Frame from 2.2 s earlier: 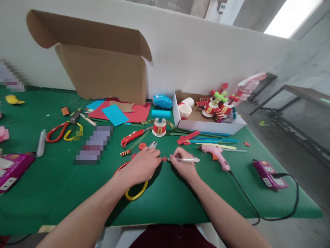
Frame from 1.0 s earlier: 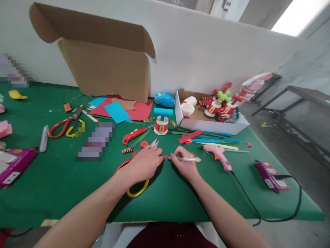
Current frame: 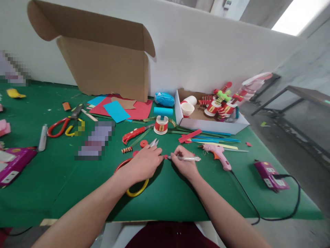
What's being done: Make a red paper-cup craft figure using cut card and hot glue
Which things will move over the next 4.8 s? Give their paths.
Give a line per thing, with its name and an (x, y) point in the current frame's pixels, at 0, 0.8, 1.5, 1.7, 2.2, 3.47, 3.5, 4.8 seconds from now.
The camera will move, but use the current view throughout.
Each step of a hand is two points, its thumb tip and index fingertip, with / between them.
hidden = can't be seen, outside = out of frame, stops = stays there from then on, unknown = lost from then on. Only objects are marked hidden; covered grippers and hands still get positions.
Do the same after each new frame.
white pen: (187, 158) (187, 158) (194, 154) (197, 150) (199, 150) (199, 149) (200, 150) (194, 155)
small red card disc: hidden hidden hidden (181, 152) (178, 156) hidden hidden (174, 159)
right hand: (172, 153)/(176, 158) (172, 153)/(175, 158) (180, 147)/(184, 153) (185, 144)/(189, 150) (187, 143)/(191, 150) (189, 144)/(193, 150) (189, 144)/(193, 150) (180, 149)/(185, 155)

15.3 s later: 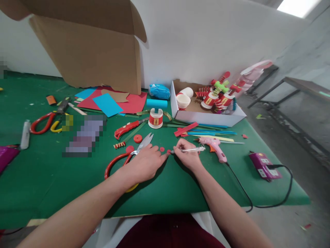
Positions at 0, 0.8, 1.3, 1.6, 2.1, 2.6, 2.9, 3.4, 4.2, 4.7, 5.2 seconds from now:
white pen: (190, 149) (188, 149) (191, 143) (189, 137) (182, 145) (189, 136) (191, 134) (191, 139) (185, 143) (186, 145) (187, 146)
left hand: (156, 161)/(164, 158) (155, 148)/(157, 150) (149, 140)/(153, 141) (150, 143)/(155, 142) (150, 144)/(155, 145) (154, 138)/(155, 140) (159, 157)/(159, 158) (176, 167)/(172, 169) (183, 177)/(173, 176) stops
right hand: (175, 147)/(179, 151) (182, 140)/(177, 140) (181, 138)/(179, 138) (179, 137)/(178, 137) (182, 140)/(175, 137) (180, 136)/(174, 137) (183, 133)/(181, 138) (176, 141)/(181, 142) (172, 145)/(178, 146) (177, 144)/(180, 147) (175, 143)/(181, 147)

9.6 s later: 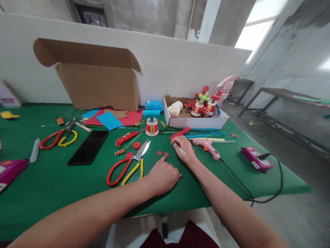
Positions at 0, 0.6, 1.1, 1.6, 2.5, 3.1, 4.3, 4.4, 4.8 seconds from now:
white pen: (178, 145) (181, 153) (185, 161) (185, 161) (185, 161) hidden hidden hidden hidden
small red card disc: (166, 155) (166, 155) (167, 155) (167, 153) (163, 146) (161, 141) (158, 138) (158, 138) (160, 139)
left hand: (181, 176)/(171, 176) (180, 176)/(172, 176) (152, 131)/(150, 137) (153, 138)/(153, 143) (156, 140)/(155, 145) (162, 141)/(158, 142) (159, 137)/(154, 139) stops
right hand: (175, 146)/(172, 145) (174, 146)/(170, 145) (168, 157)/(166, 153) (169, 155)/(166, 153) (170, 149)/(168, 151) (163, 142)/(162, 142) (158, 140)/(159, 140) (158, 140)/(159, 141) (161, 140)/(163, 141)

